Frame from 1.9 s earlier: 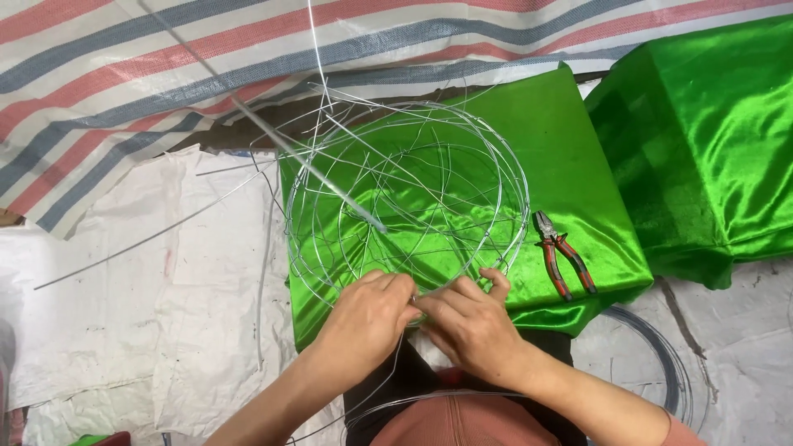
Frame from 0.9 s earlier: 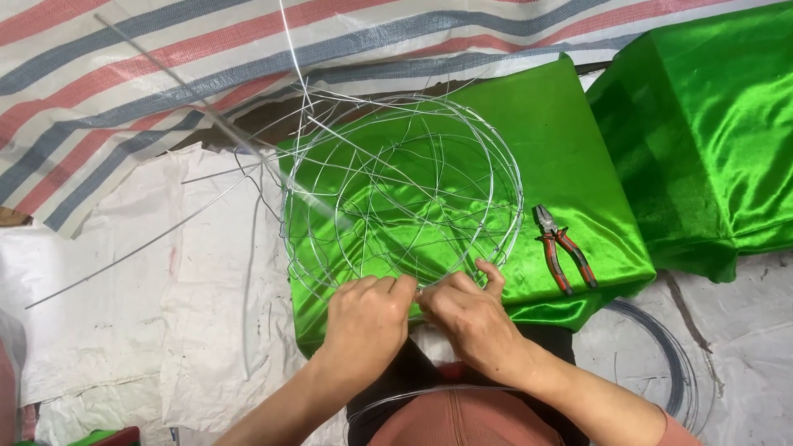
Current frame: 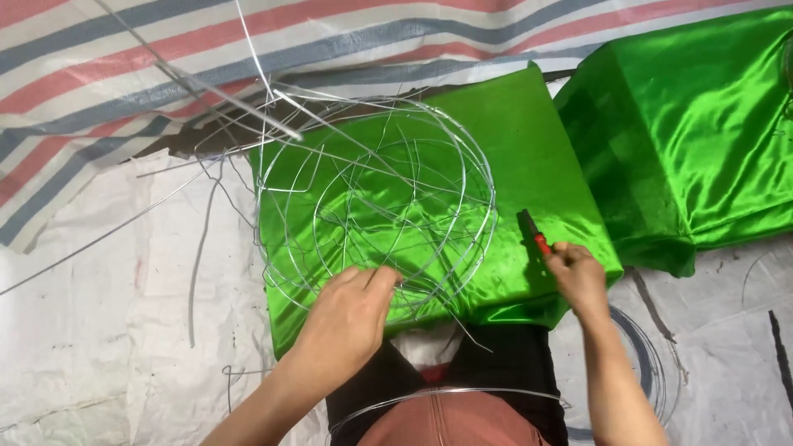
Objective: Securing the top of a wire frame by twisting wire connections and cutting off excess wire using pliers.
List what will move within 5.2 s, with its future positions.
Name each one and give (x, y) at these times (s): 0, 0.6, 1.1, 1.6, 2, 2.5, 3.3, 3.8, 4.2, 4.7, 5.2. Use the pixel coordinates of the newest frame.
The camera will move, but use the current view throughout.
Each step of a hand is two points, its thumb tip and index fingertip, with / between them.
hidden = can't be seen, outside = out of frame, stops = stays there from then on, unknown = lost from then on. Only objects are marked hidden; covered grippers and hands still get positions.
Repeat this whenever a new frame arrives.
red and black pliers: (540, 243) (465, 362) (432, 357) (431, 355) (424, 353) (423, 354) (431, 348) (430, 348) (436, 349) (440, 347) (448, 342)
left hand: (389, 293)/(391, 285) (391, 290)/(398, 283) (392, 287)/(401, 282) (396, 290)/(401, 280) (398, 291)/(400, 279) (397, 290)/(400, 275) (387, 295)/(405, 274) (392, 289)/(408, 277) (392, 291)/(407, 280) (398, 286)/(404, 281) (401, 288)/(410, 276)
right hand: (553, 260)/(554, 254) (491, 414)/(477, 399) (466, 410)/(443, 391) (458, 406)/(449, 384) (450, 404)/(435, 380) (444, 408)/(415, 376) (436, 384)/(440, 382) (445, 400)/(433, 382) (450, 394)/(447, 381) (457, 390)/(453, 379) (464, 381)/(458, 375)

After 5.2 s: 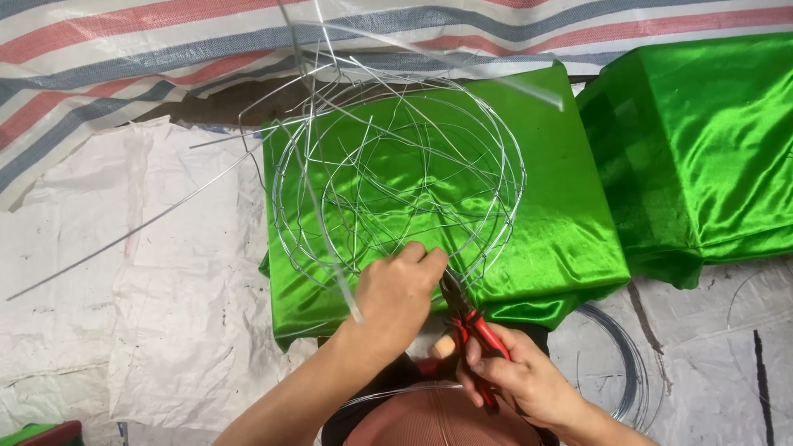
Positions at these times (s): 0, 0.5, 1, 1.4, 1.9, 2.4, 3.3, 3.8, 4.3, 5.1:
red and black pliers: (470, 330) (470, 333) (555, 244) (540, 243) stops
left hand: (423, 273)/(432, 262) (419, 266)/(433, 253) (433, 280)/(441, 254) (406, 306)/(402, 278) (417, 269)/(406, 279) (445, 282)/(440, 251) (417, 258)/(437, 251) (428, 264)/(441, 249) (402, 306)/(415, 267) (429, 262)/(445, 234)
right hand: (480, 370)/(475, 364) (473, 386)/(461, 371) (549, 270)/(559, 259) (525, 259)/(532, 246) (453, 269)/(450, 255) (465, 258)/(459, 246) (448, 277)/(444, 256) (445, 259)/(452, 257) (449, 268)/(452, 259) (539, 271)/(550, 268)

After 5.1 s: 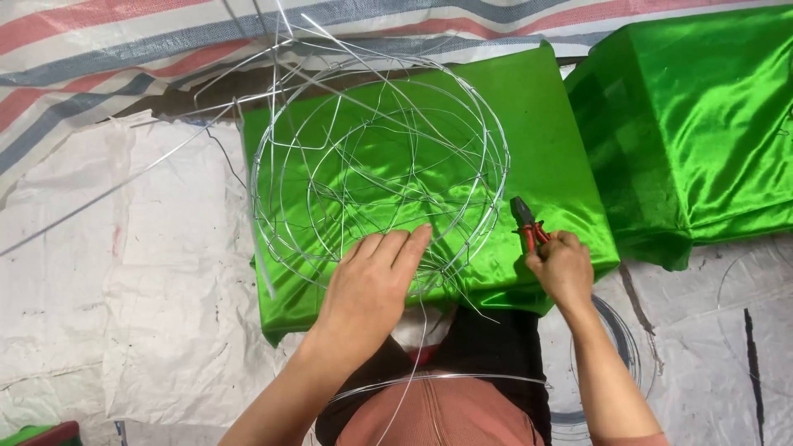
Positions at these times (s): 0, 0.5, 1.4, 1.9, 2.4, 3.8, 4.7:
red and black pliers: (530, 230) (511, 331) (464, 314) (465, 314) (463, 319) (536, 211) (536, 211)
left hand: (412, 255)/(428, 225) (414, 265)/(421, 237) (417, 260)/(428, 238) (413, 261)/(427, 238) (403, 268)/(426, 240) (418, 241)/(438, 224) (434, 242)/(441, 244)
right hand: (531, 258)/(543, 255) (528, 392)/(505, 363) (489, 385)/(458, 349) (494, 379)/(470, 352) (483, 372)/(471, 363) (493, 262)/(492, 246) (444, 247)/(431, 247)

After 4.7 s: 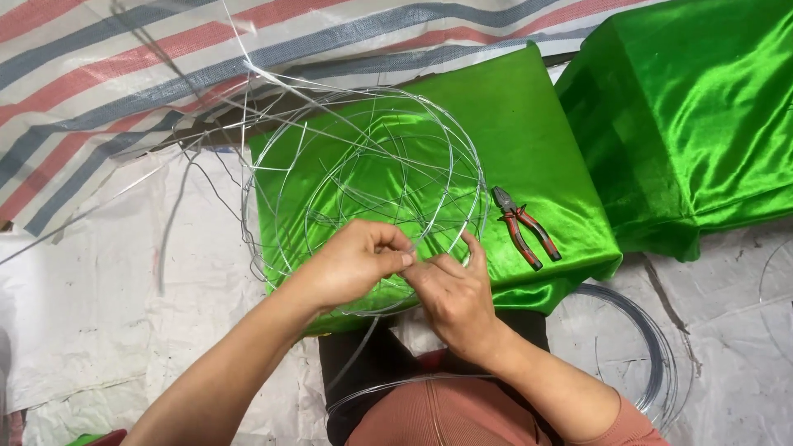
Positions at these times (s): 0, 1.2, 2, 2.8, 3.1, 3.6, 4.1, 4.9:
round silver wire frame: (365, 198) (372, 199) (369, 199) (376, 191) (373, 195) (364, 207) (346, 216) (359, 210)
left hand: (406, 261)/(415, 263) (405, 264)/(418, 260) (398, 253)/(415, 252) (407, 249)/(415, 245) (418, 258)/(425, 253) (423, 264)/(430, 260) (401, 240)/(415, 217) (404, 259)/(410, 242)
right hand: (413, 267)/(402, 267) (401, 272)/(413, 280) (408, 266)/(401, 256) (398, 385)/(410, 354) (423, 406)/(451, 382) (461, 395)/(474, 385) (430, 285)/(449, 318) (492, 337)/(432, 262)

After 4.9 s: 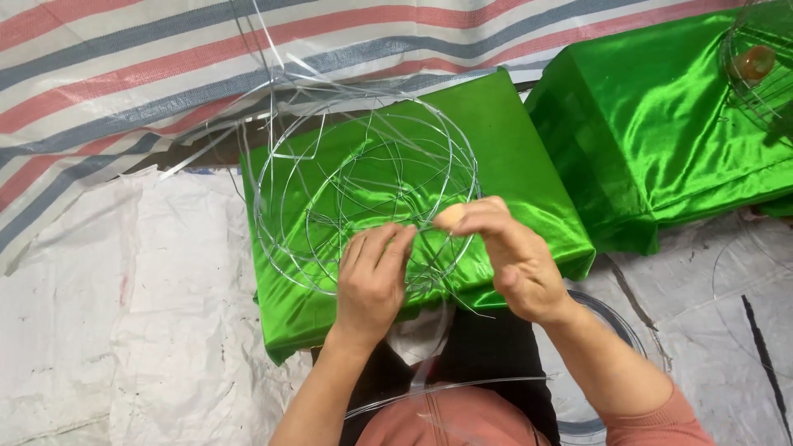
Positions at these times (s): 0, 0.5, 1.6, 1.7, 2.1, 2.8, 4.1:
round silver wire frame: (367, 198) (376, 197) (381, 198) (383, 198) (391, 197) (379, 194) (360, 192)
red and black pliers: (506, 221) (506, 221) (506, 221) (506, 221) (506, 221) (507, 217) (404, 325)
left hand: (409, 242)/(414, 225) (395, 237)/(403, 222) (406, 264)/(402, 244) (406, 260)/(400, 250) (397, 246)/(410, 242) (398, 245)/(411, 239) (401, 252)/(399, 246)
right hand: (502, 279)/(442, 230) (414, 261)/(414, 246) (417, 271)/(401, 264) (414, 270)/(401, 269) (407, 271)/(399, 264) (510, 246)/(521, 237) (435, 406)/(394, 347)

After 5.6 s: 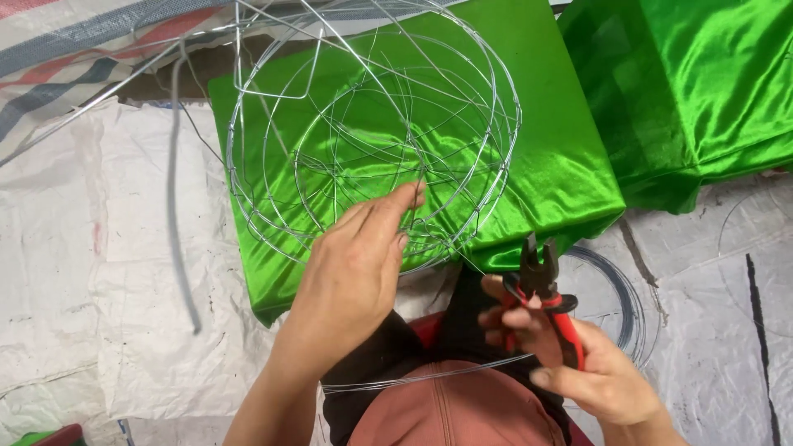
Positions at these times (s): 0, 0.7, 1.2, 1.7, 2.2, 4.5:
red and black pliers: (543, 310) (466, 307) (467, 295) (467, 287) (505, 263) (536, 177)
left hand: (398, 242)/(415, 184) (402, 247)/(418, 210) (411, 237)/(415, 209) (418, 235)/(423, 211) (425, 209)/(431, 201) unknown
right hand: (533, 387)/(506, 323) (522, 369)/(478, 332) (493, 356)/(483, 336) (478, 343)/(473, 328) (523, 307)/(512, 261) (516, 206)/(536, 181)

